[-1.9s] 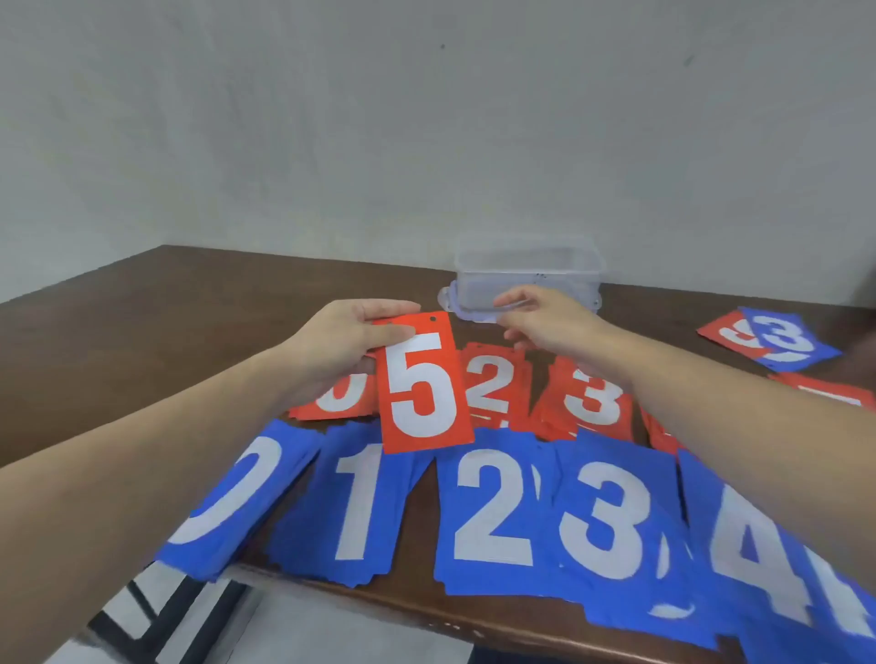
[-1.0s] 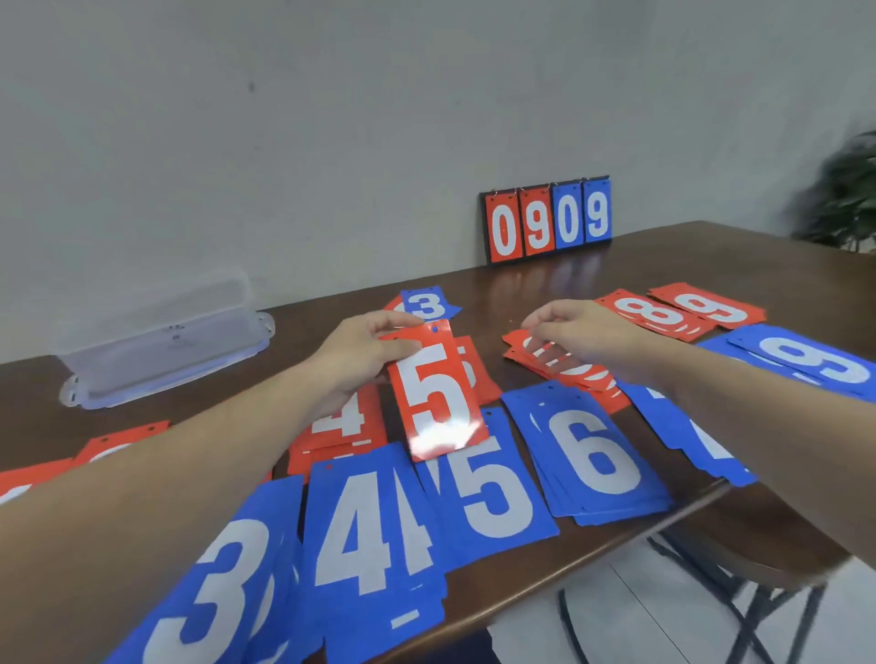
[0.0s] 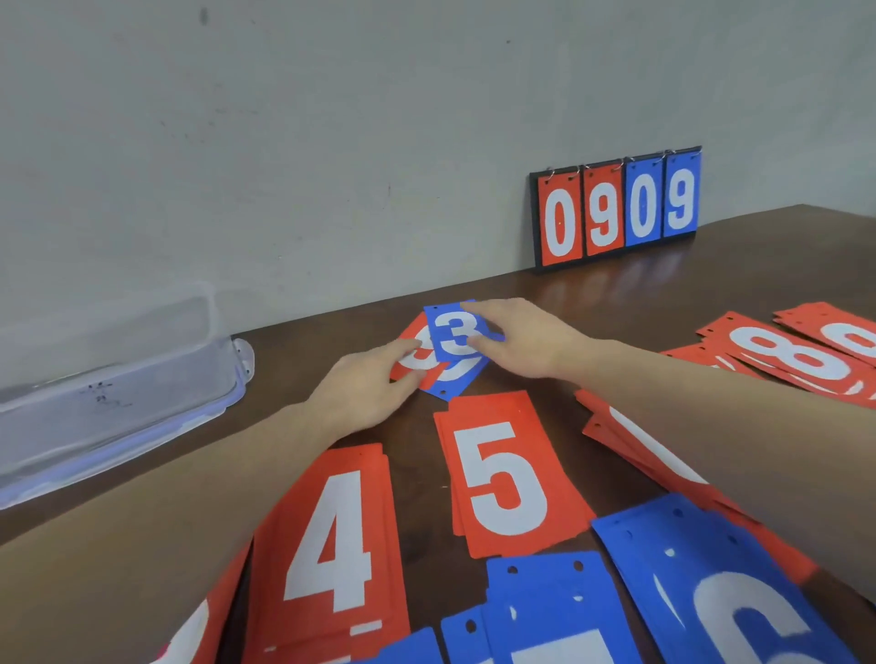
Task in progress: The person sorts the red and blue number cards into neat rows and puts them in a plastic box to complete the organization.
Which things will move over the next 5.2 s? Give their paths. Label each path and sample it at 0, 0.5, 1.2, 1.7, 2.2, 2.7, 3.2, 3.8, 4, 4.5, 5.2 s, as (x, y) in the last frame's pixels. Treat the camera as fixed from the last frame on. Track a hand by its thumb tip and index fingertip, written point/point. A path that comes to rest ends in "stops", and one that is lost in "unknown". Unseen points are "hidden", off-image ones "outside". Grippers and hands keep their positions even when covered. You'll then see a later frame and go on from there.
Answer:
red number 6 card: (416, 349) (397, 356) (389, 321) (341, 392) (162, 550) outside outside outside outside outside (693, 425)
blue number 3 card: (456, 331) (484, 331) (485, 329) (492, 367) (405, 476) (415, 601) outside outside outside outside outside
left hand: (417, 367)/(418, 336) (403, 375)/(395, 344) (401, 374)/(375, 292) (289, 409)/(287, 384) (59, 527)/(100, 477) outside (219, 627)/(239, 553) outside outside (104, 609)/(139, 524) (647, 389)/(639, 356)
right hand: (470, 336)/(466, 304) (470, 358)/(493, 333) (492, 362)/(487, 295) (512, 351)/(491, 326) (425, 434)/(414, 422) (422, 569)/(434, 491) (723, 555)/(699, 497) outside outside (402, 574)/(392, 518) (795, 395)/(771, 377)

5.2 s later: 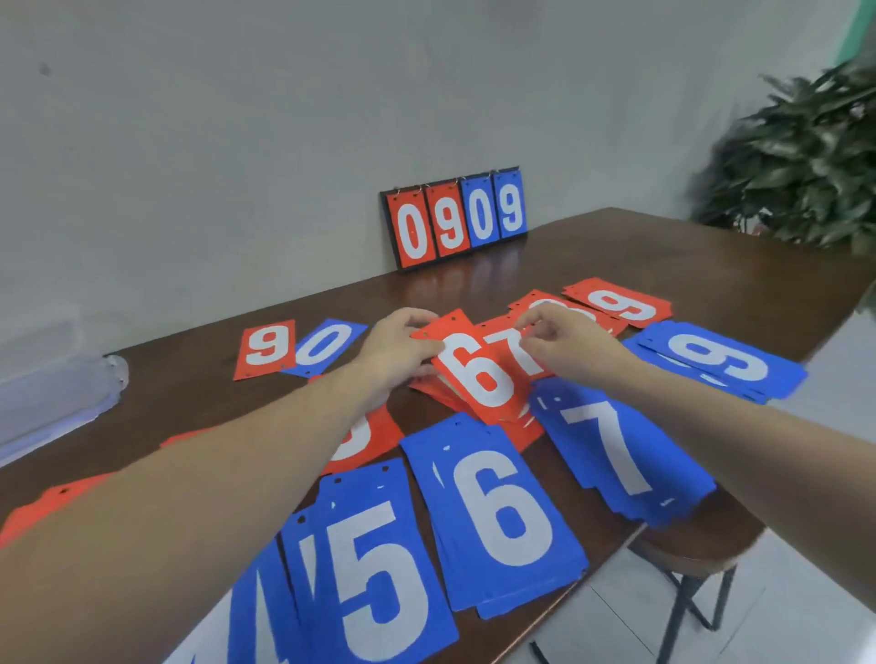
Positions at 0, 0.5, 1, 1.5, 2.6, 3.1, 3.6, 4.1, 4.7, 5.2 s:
red number 6 card: (266, 348) (266, 348) (258, 343) (249, 339) outside hidden hidden hidden (303, 427) (454, 372)
blue number 0 card: (323, 345) (323, 345) (311, 347) (310, 338) (231, 414) outside hidden hidden hidden hidden
left hand: (443, 346)/(438, 324) (318, 345)/(324, 330) (266, 353)/(248, 332) (252, 360)/(235, 315) outside unknown
right hand: (527, 335)/(517, 326) (410, 329)/(400, 320) (295, 358)/(315, 317) (312, 352)/(302, 298) (247, 387)/(240, 383) outside unknown

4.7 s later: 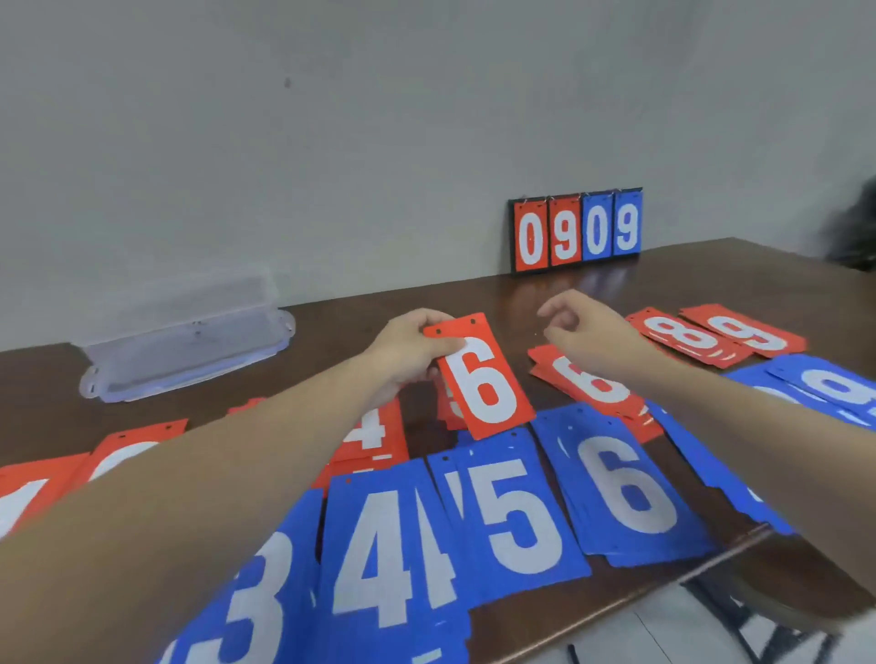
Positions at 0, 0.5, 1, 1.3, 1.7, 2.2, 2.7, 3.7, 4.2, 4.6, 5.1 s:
red number 6 card: (479, 376) (576, 371) stops
pile of blue 3 cards: (246, 602) (246, 602) (246, 602) (246, 602) (246, 602) (246, 602) (246, 602) (246, 602) (246, 602) (246, 602) outside
left hand: (462, 345)/(457, 330) (563, 348)/(549, 328) (243, 349)/(249, 336) outside outside unknown
right hand: (550, 324)/(540, 315) (585, 319)/(578, 309) (323, 359)/(313, 355) (43, 475)/(22, 475) outside outside outside outside outside outside (268, 634)/(218, 620)

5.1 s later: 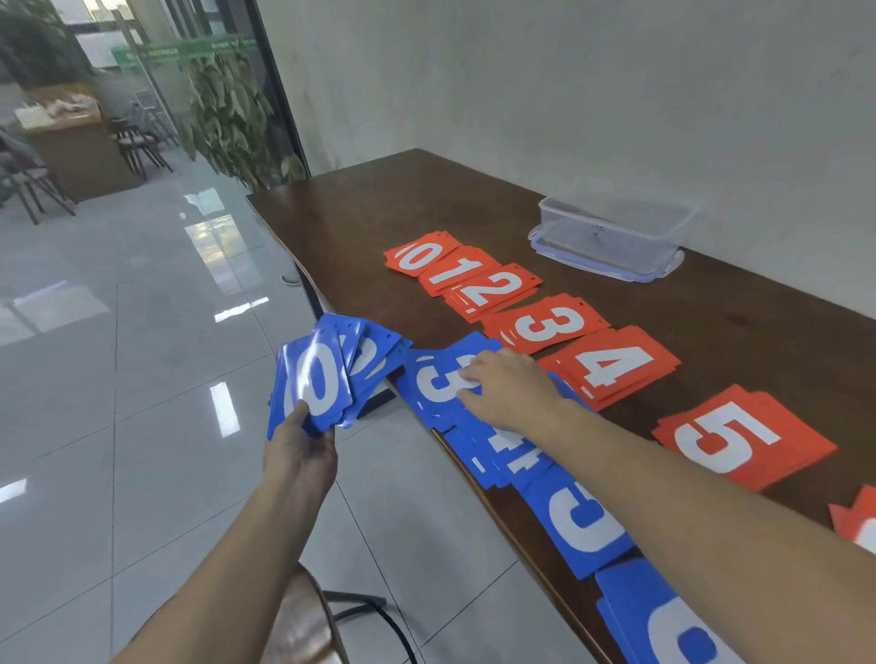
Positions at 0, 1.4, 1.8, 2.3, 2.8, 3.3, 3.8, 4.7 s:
stack of blue cards with 0 on top: (326, 376) (383, 382) (410, 412) (431, 406) (493, 420) (490, 428) (481, 430) (490, 490)
pile of blue 4 cards: (495, 445) (504, 430) (468, 440) hidden hidden hidden hidden hidden
left hand: (312, 398)/(306, 395) (356, 404)/(352, 390) (384, 433)/(374, 415) (394, 424)/(371, 401) (448, 425)/(439, 392) (449, 433)/(456, 375) (438, 417)/(451, 380) (466, 522)/(452, 476)
right hand: (459, 386)/(459, 367) (528, 447)/(523, 426) (456, 462)/(479, 432) (526, 450)/(536, 387) (540, 364)/(568, 371) (537, 372)/(551, 385) (543, 367)/(537, 380) (546, 539)/(553, 500)

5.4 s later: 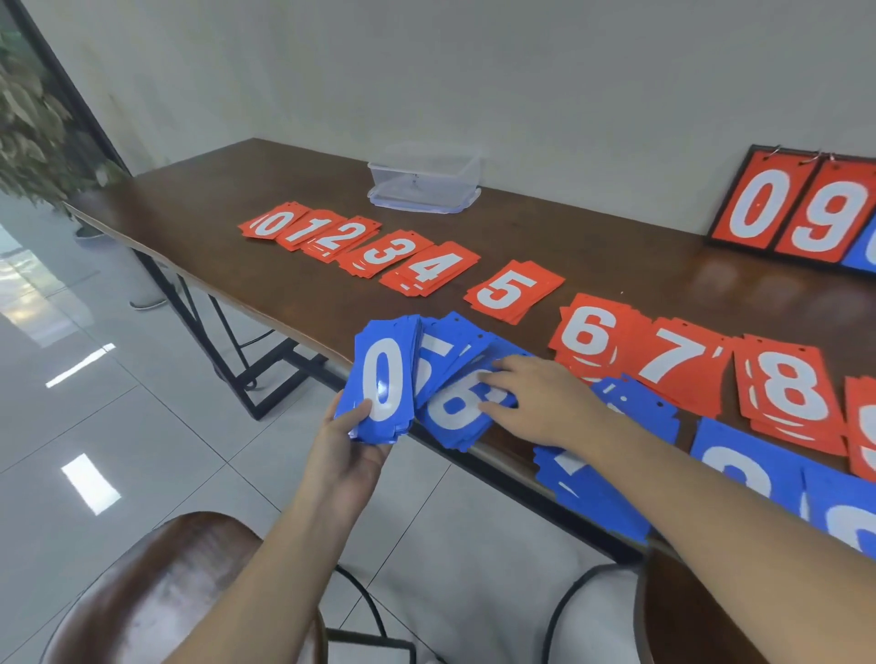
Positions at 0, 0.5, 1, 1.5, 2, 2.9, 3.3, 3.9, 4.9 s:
stack of blue cards with 0 on top: (387, 378) (412, 401) (448, 408) (491, 431) (548, 465) (623, 494) (720, 543) (748, 546) (853, 549)
pile of blue 6 cards: (467, 398) (472, 416) hidden hidden hidden hidden hidden hidden hidden
pile of blue 7 cards: (609, 459) (609, 459) (576, 455) (552, 486) hidden hidden hidden hidden hidden
pile of blue 8 cards: (743, 470) (743, 470) (743, 470) (743, 470) (705, 477) hidden hidden hidden hidden
pile of blue 9 cards: (845, 518) (845, 518) (845, 518) (845, 518) (845, 518) (845, 551) (813, 554) hidden hidden
left hand: (377, 404)/(373, 382) (398, 424)/(398, 406) (430, 435)/(436, 411) (474, 458)/(461, 429) (527, 503)/(523, 462) (604, 540)/(582, 491) (698, 581)/(650, 528) (724, 580)/(680, 516) (818, 553)/(844, 474)
right hand: (481, 397)/(476, 370) (491, 404)/(493, 373) (589, 459)/(588, 421) (556, 466)/(574, 437) (754, 544)/(730, 497) outside outside/(856, 541) outside outside

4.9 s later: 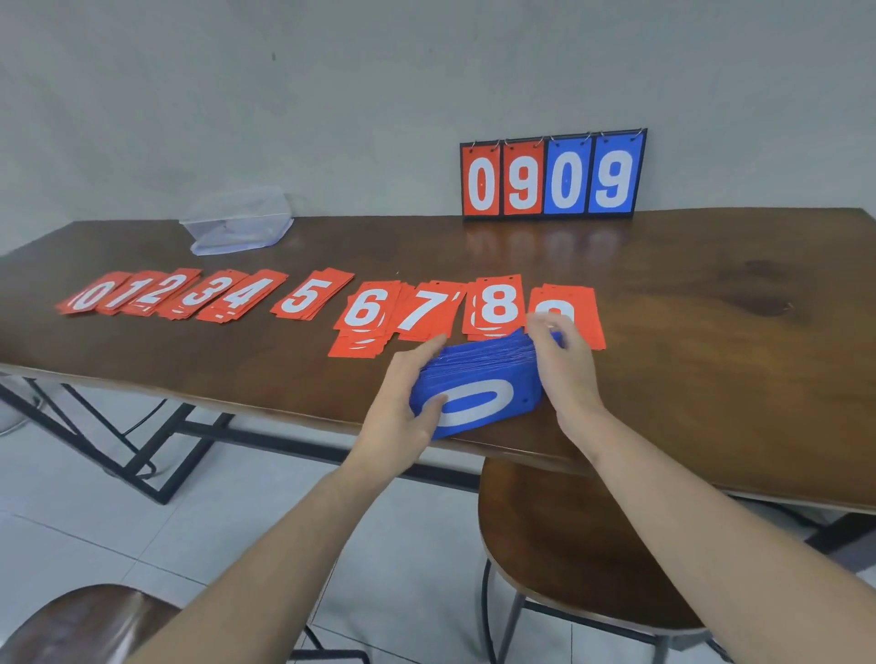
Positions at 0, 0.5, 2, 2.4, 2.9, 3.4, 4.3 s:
stack of blue cards with 0 on top: (475, 387) (469, 385) (369, 355) (347, 271) (327, 236) (316, 248) hidden
left hand: (452, 396)/(440, 341) (454, 389)/(443, 344) (347, 330)/(336, 317) (325, 268)/(321, 274) (274, 236)/(272, 237) (206, 256)/(205, 251) outside
right hand: (532, 315)/(530, 314) (500, 326)/(507, 323) (416, 280)/(419, 310) (360, 267)/(361, 262) (341, 232)/(333, 225) (308, 231)/(313, 208) (78, 300)/(94, 285)

